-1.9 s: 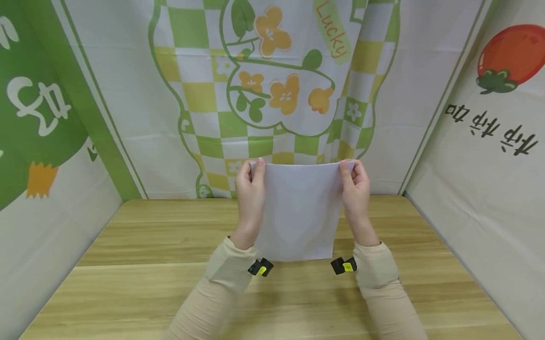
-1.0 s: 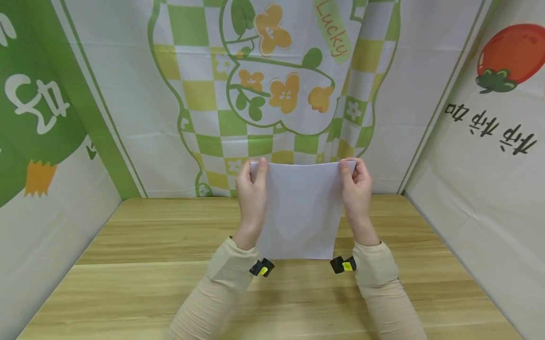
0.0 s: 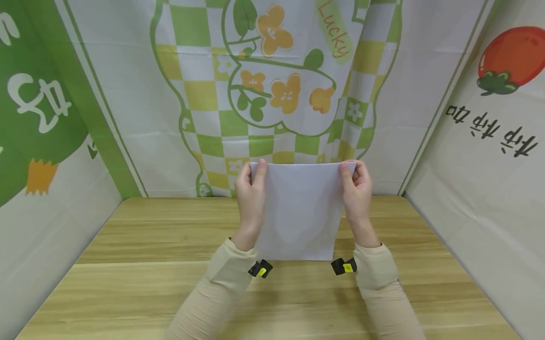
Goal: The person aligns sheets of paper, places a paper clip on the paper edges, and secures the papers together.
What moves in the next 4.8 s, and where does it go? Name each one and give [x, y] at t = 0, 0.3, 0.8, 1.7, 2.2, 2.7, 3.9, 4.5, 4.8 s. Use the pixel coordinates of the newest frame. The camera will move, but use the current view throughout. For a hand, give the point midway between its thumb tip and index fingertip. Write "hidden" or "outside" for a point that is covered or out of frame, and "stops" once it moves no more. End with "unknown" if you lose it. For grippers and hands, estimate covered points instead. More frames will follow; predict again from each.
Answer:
left hand: [257, 167] [255, 166] [257, 166] [257, 163] [255, 168] [251, 170] [247, 174] stops
right hand: [333, 164] [337, 164] [335, 162] [333, 160] [334, 164] [337, 166] [346, 174] [349, 180] [352, 185]

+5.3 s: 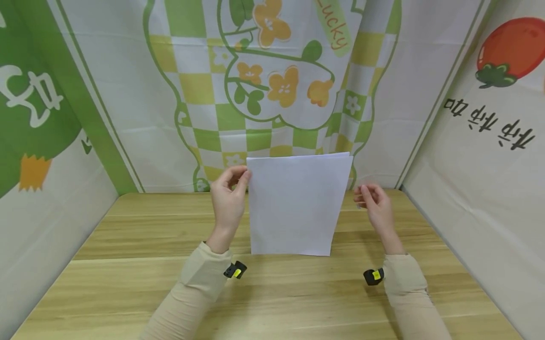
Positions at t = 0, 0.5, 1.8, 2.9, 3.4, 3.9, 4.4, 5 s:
right hand: [351, 187] [343, 193] [344, 200] [345, 206] stops

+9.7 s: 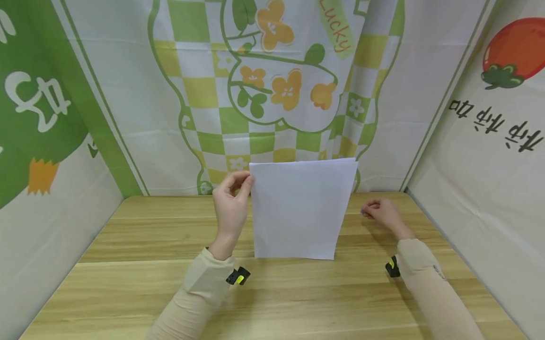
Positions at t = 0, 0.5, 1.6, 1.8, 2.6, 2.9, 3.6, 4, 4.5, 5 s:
small purple paper clip: [364, 212] [364, 208] [363, 203] [363, 201] [361, 197] [360, 196] [359, 193] [354, 191] [344, 189] [331, 182]
right hand: [354, 207] [355, 203] [353, 197] [352, 195] [351, 191] [351, 188] [351, 186] [345, 186] [335, 184] [324, 177]

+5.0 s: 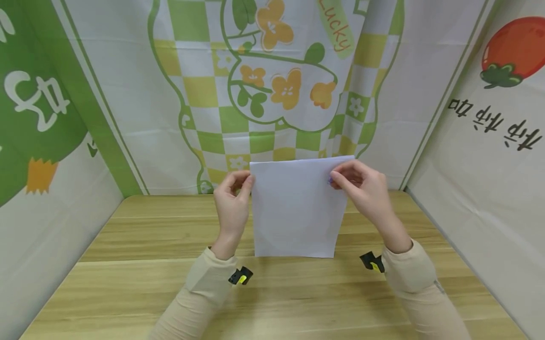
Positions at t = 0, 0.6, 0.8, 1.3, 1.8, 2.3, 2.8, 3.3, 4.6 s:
small purple paper clip: [331, 180] [320, 174] [317, 172] [307, 169] [295, 164] [285, 163] [277, 161] [272, 157] [270, 158]
right hand: [324, 176] [313, 169] [310, 167] [300, 163] [289, 159] [279, 155] [271, 155] [265, 151] [263, 154]

